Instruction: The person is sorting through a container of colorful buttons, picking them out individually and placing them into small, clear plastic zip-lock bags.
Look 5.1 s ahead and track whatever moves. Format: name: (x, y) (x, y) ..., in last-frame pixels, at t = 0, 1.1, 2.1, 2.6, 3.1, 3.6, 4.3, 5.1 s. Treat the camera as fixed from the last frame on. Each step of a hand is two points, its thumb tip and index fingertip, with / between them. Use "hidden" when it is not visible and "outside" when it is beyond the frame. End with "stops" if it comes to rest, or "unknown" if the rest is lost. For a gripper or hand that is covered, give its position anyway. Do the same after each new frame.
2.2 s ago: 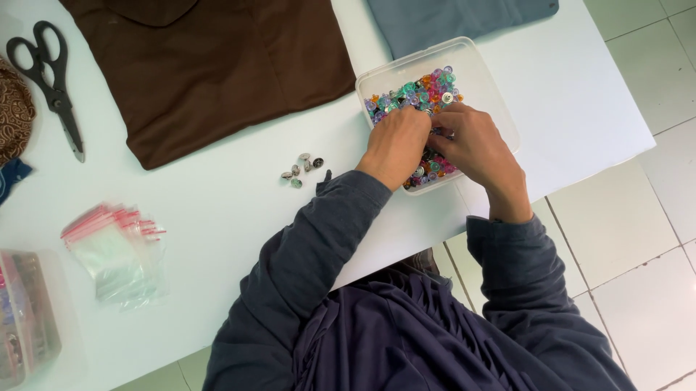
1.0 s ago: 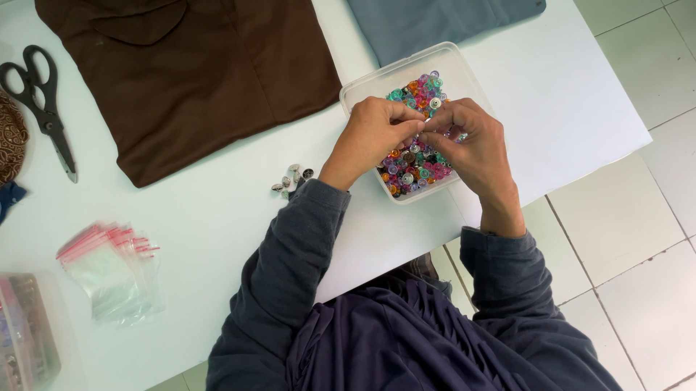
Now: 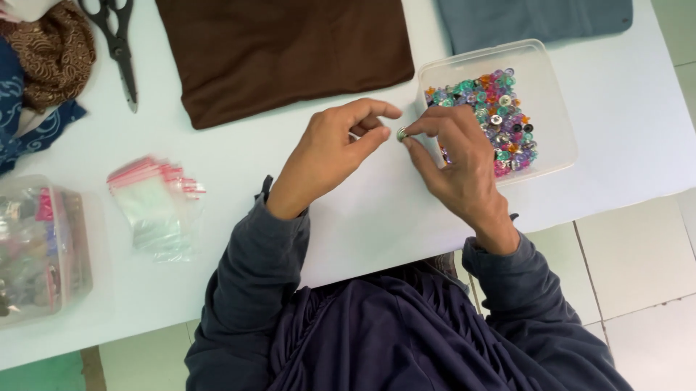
small clear zip-lock bag: hidden hidden (144, 230) (159, 225) (191, 203) (335, 146) (342, 94) (307, 124)
shiny silver button: (402, 135) hidden (356, 161) stops
left hand: (384, 129)/(397, 110) (183, 186)/(182, 176) (95, 238)/(155, 246) (113, 242)/(141, 245) (175, 191)/(194, 189) (327, 150)/(329, 150) (333, 126)/(336, 125) (325, 132)/(317, 142)
right hand: (407, 138)/(409, 128) (239, 171)/(233, 169) (157, 202)/(157, 199) (169, 201)/(169, 201) (225, 218)/(223, 216) (347, 155)/(344, 147) (332, 140)/(346, 135) (329, 123)/(335, 134)

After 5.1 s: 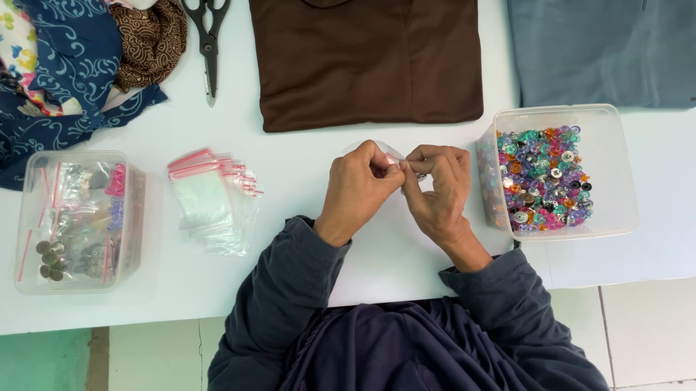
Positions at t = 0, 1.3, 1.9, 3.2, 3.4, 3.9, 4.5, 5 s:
small clear zip-lock bag: (381, 154) (383, 157) (396, 150) (406, 174) (411, 176) (405, 176) (416, 182) (419, 178)
left hand: (396, 165)/(386, 172) (400, 172)/(392, 182) (400, 170)/(392, 182) (422, 174)/(411, 157) (428, 179)/(412, 160) (432, 197)/(410, 163) (436, 183)/(432, 151) (434, 177)/(428, 147)
right hand: (403, 157)/(408, 170) (418, 152)/(424, 149) (426, 152)/(410, 147) (389, 198)/(410, 174) (397, 225)/(410, 190) (392, 205)/(413, 181) (437, 195)/(403, 175) (449, 181)/(392, 169)

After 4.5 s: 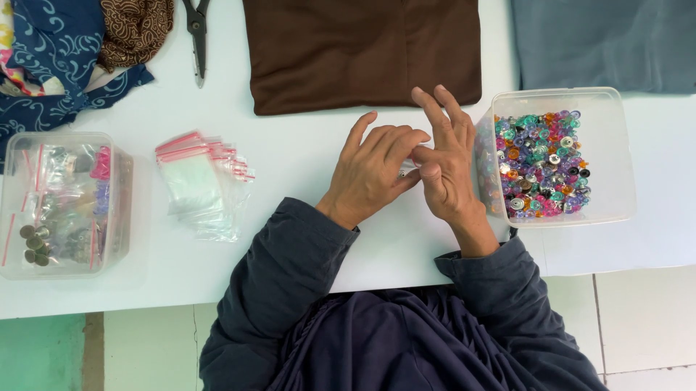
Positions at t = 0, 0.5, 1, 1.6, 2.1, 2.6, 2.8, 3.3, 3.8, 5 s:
small clear zip-lock bag: (409, 165) (412, 161) (360, 118) (385, 138) (389, 143) (374, 129) (318, 112) (383, 140) (391, 147) (372, 134)
dark metal button: hidden hidden (416, 163) (414, 162) (393, 143) hidden hidden hidden hidden hidden
silver metal button: hidden hidden (405, 154) hidden hidden hidden (407, 151) (413, 135) hidden hidden
left hand: (430, 167)/(426, 132) (428, 161)/(422, 129) (385, 125)/(358, 97) (409, 141)/(389, 115) (414, 148)/(390, 124) (401, 139)/(375, 107) (350, 107)/(313, 86) (402, 146)/(385, 114) (416, 152)/(398, 118) (398, 141)/(379, 103)
right hand: (429, 177)/(396, 159) (442, 162)/(384, 151) (433, 128)/(424, 115) (423, 167)/(421, 159) (408, 135)/(409, 126) (411, 147)/(411, 136) (405, 156)/(403, 148) (417, 135)/(414, 127) (427, 140)/(412, 130) (431, 137)/(424, 123)

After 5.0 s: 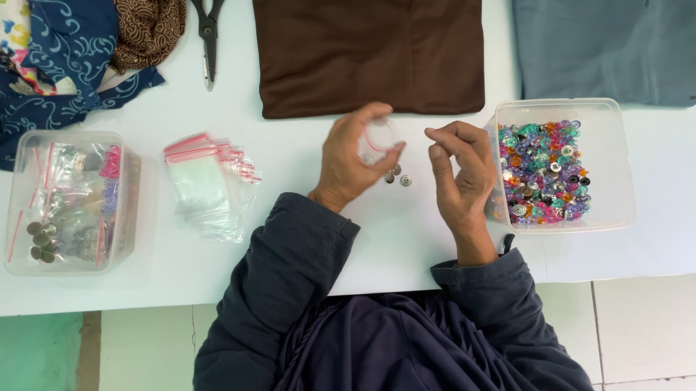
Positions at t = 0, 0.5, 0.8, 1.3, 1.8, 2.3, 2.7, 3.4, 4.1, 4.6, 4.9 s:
small clear zip-lock bag: (377, 138) (366, 127) (379, 140) (396, 152) (367, 133) (377, 139) (395, 150) (371, 137) (368, 131) (357, 131) (355, 129)
shiny silver button: (406, 180) (406, 180) (406, 180) (405, 181) (405, 181) (396, 179) (408, 161) hidden hidden hidden hidden
silver metal button: (396, 169) (397, 169) (400, 170) (412, 161) hidden hidden hidden hidden hidden hidden hidden
left hand: (403, 146)/(385, 108) (391, 133)/(364, 96) (410, 145)/(386, 105) (415, 161)/(408, 122) (390, 138)/(370, 98) (402, 144)/(384, 106) (412, 161)/(403, 119) (396, 141)/(378, 105) (396, 139)/(374, 97) (384, 133)/(359, 94) (383, 131)/(355, 93)
right hand: (436, 142)/(430, 128) (401, 168)/(408, 165) (405, 170)/(408, 167) (420, 148)/(417, 138) (408, 187)/(404, 178) (405, 185)/(403, 176) (417, 145)/(419, 136) (392, 184)/(401, 185) (421, 139)/(420, 133) (398, 172)/(385, 169) (389, 177)/(384, 173)

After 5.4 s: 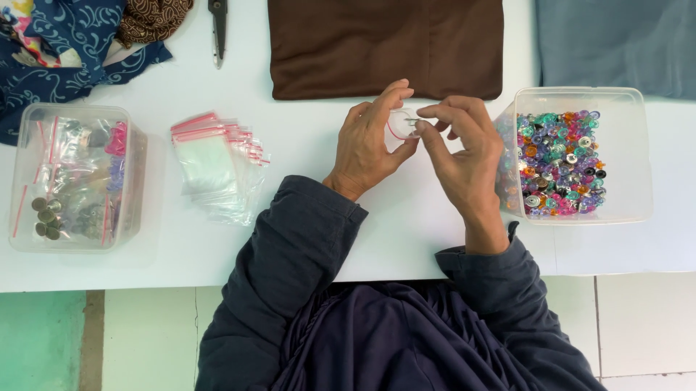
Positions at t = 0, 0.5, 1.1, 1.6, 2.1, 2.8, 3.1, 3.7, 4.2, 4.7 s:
small clear zip-lock bag: (401, 125) (379, 117) (438, 104) (428, 116) (418, 103) (426, 107) (422, 106) (432, 108) (441, 116) (428, 119)
left hand: (420, 134)/(409, 93) (403, 113)/(378, 75) (420, 132)/(418, 110) (413, 118)/(412, 117) (419, 125)/(409, 131) (417, 120)/(417, 115) (418, 132)/(416, 129) (419, 132)/(415, 121) (414, 137)/(414, 129) (422, 141)/(413, 142)
right hand: (420, 120)/(422, 111) (395, 143)/(405, 119) (448, 114)/(437, 118) (411, 144)/(419, 137) (411, 144)/(422, 132) (432, 124)/(436, 122) (438, 121)/(440, 112) (439, 118)/(435, 123) (433, 123)/(431, 122) (430, 125)/(425, 128)

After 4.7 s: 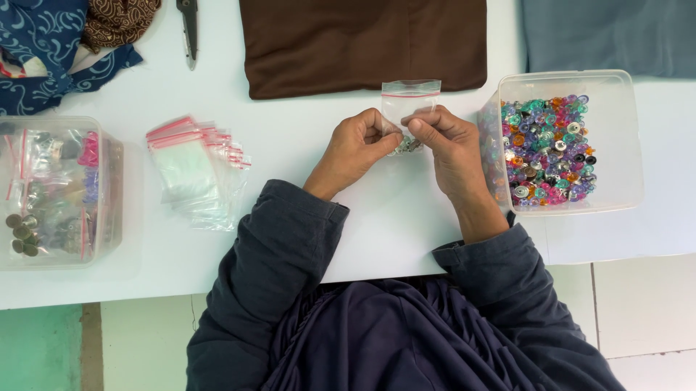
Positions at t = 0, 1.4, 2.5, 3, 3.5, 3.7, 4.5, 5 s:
small clear zip-lock bag: (409, 114) (407, 116) (417, 96) (404, 102) (419, 106) (425, 105) (416, 127) (408, 115)
left hand: (404, 137)/(395, 138) (410, 140)/(406, 140) (397, 116)/(403, 106) (405, 127)/(403, 111) (406, 130)/(406, 117) (409, 135)/(410, 126) (422, 139)/(419, 140) (408, 127)/(408, 126)
right hand: (411, 121)/(406, 124) (407, 124)/(406, 119) (409, 123)/(411, 119) (408, 122)/(409, 117) (414, 123)/(416, 116) (407, 130)/(409, 122) (411, 129)/(414, 121) (418, 119)/(417, 111)

